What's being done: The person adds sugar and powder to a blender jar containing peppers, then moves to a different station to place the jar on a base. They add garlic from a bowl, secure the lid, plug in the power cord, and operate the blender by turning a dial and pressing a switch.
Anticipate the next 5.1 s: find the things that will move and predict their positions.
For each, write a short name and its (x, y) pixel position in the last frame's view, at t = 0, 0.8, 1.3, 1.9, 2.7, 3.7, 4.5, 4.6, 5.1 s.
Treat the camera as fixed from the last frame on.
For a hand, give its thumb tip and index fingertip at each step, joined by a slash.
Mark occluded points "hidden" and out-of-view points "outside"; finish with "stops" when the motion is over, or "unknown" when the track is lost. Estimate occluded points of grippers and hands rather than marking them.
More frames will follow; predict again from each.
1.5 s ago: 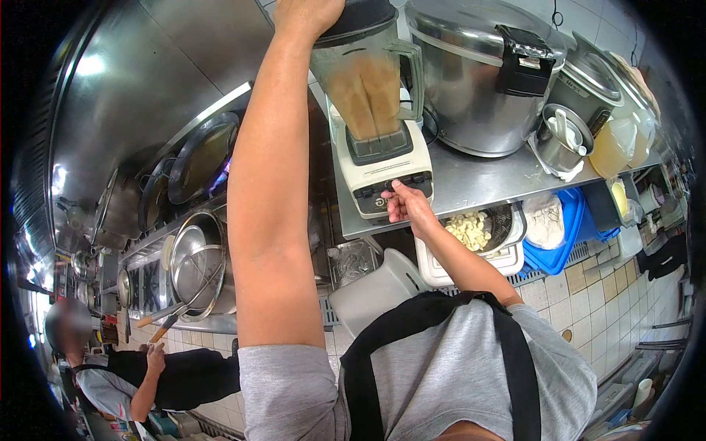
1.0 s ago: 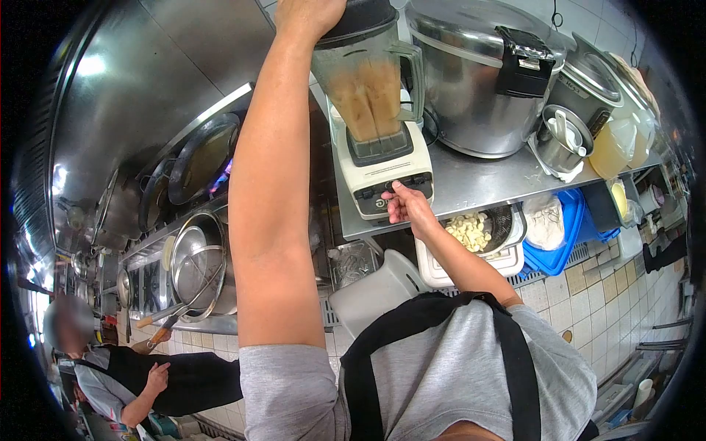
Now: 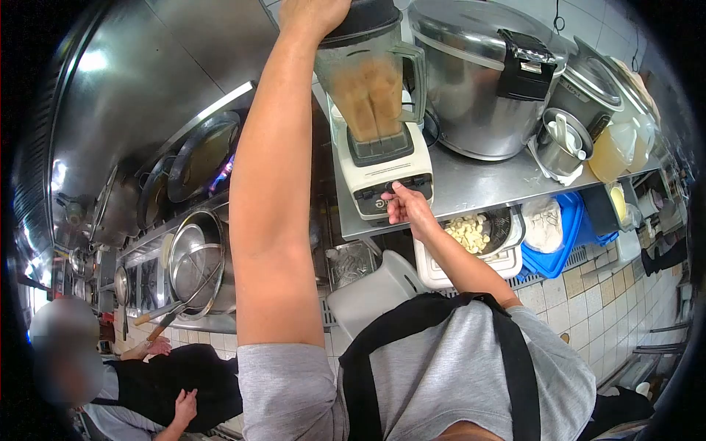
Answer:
black blender lid: (357, 17) (357, 27) (357, 30) (359, 23) (359, 22) (360, 24) (359, 26) (358, 27) (337, 97)
right hand: (396, 183)/(385, 199) (391, 188)/(382, 203) (371, 196)/(364, 209) (369, 193)/(363, 208) (370, 194)/(363, 208) (370, 197)/(363, 209) (369, 201)/(364, 212) (382, 183)/(382, 185) unknown

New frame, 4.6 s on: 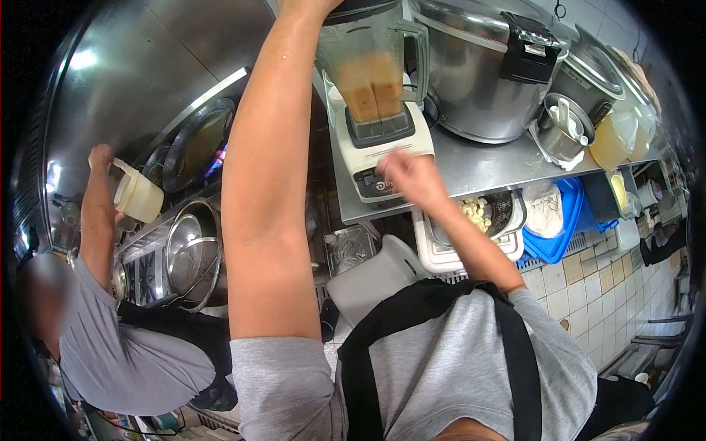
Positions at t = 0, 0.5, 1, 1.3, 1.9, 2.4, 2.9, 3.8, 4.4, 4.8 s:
black blender lid: (359, 6) (342, 65) (325, 146) (316, 199) (468, 165) (465, 158) stops
perforated steel colander bowl: (481, 212) (481, 212) (481, 212) (481, 212) (489, 215) (526, 242) (567, 60) outside outside outside
peeled garlic cloves: (474, 214) (474, 214) (474, 214) (474, 214) (473, 222) (517, 259) (554, 76) outside outside (370, 63)

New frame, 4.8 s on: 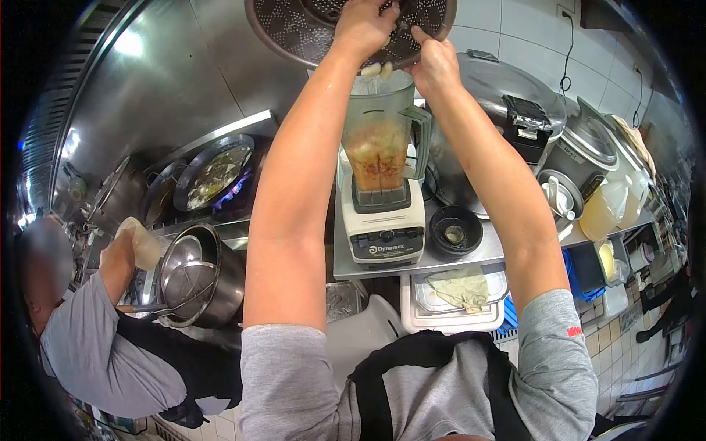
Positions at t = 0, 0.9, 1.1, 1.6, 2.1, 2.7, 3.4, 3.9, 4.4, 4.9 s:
black blender lid: (456, 230) (456, 230) (456, 230) (456, 230) (463, 231) (433, 96) (367, 68) (376, 77) (368, 83) (373, 94)
perforated steel colander bowl: (351, 18) (392, 39) (472, 128) (549, 296) (480, 290) stops
left hand: (389, 8)/outside (367, 44)/(366, 43) (397, 71)/(400, 54) (464, 279)/(461, 262) (469, 257)/(470, 240) (421, 80)/(393, 36) (338, 54)/(341, 67) (401, 31)/(381, 36) (404, 58)/(374, 31) (407, 65)/(374, 42)
right hand: (414, 27)/(409, 21) (439, 18)/(437, 9) (533, 50)/(526, 33) (562, 320)/(558, 318) (507, 303)/(502, 308) (462, 117)/(483, 71) (385, 44)/(389, 48) (401, 68)/(406, 50) (399, 76)/(405, 43) (405, 80)/(411, 50)

